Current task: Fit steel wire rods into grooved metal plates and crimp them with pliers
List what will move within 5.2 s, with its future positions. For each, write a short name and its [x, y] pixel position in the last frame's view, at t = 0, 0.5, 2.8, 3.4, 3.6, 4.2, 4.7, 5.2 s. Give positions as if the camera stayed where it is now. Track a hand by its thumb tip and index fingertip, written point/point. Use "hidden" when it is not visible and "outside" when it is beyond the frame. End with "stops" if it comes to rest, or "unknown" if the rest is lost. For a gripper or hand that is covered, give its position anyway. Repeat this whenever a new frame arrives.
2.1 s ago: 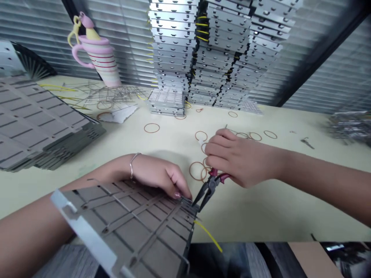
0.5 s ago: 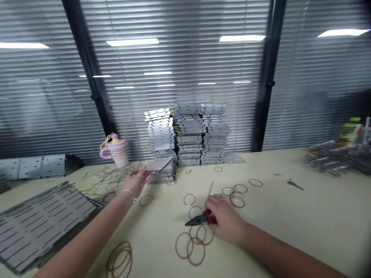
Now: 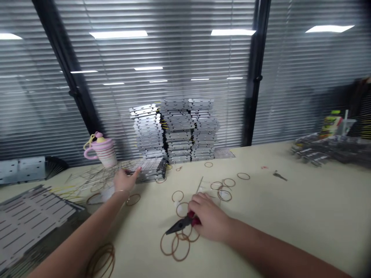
red-handled pliers: [185, 222] [182, 225] [198, 224] stops
grooved metal plate with wire rods: [148, 165] [147, 165] hidden [182, 223] [182, 223] [185, 223] [186, 223] [188, 220]
right hand: [193, 223]/[191, 219] [191, 232]/[189, 221] [199, 204]/[197, 183] [189, 229]/[183, 207] [189, 229]/[183, 209] [192, 230]/[186, 218] [196, 233]/[189, 228] [198, 230]/[189, 224]

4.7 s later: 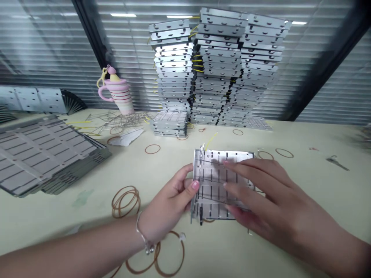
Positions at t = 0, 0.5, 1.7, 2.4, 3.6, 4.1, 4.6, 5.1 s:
red-handled pliers: [231, 189] [231, 189] [231, 189] [231, 189] [221, 188] [217, 187] [217, 192] [215, 197]
grooved metal plate with wire rods: [222, 186] [223, 182] [219, 191] [203, 240] [159, 245] [168, 239] [174, 251] [177, 242]
left hand: [203, 181]/[204, 165] [204, 183]/[203, 163] [203, 181]/[205, 163] [201, 199]/[210, 195] [188, 199]/[192, 204] [187, 198]/[192, 204] [190, 203]/[196, 211] [189, 204]/[194, 216]
right hand: [237, 200]/[229, 193] [237, 197]/[227, 188] [226, 203]/[217, 195] [239, 173]/[229, 161] [238, 192]/[227, 190] [234, 187]/[231, 187] [229, 190]/[227, 185] [230, 194]/[228, 192]

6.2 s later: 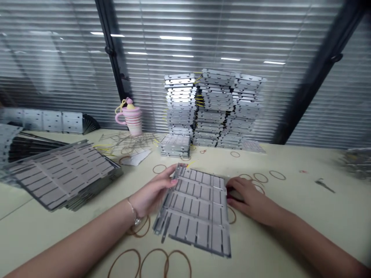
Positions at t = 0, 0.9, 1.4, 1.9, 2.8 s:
red-handled pliers: [231, 193] [222, 190] stops
grooved metal plate with wire rods: [195, 208] [175, 136] [170, 140] [174, 139] [179, 138]
left hand: [181, 184]/[187, 167] [160, 137]/[159, 135] [169, 123]/[169, 125] unknown

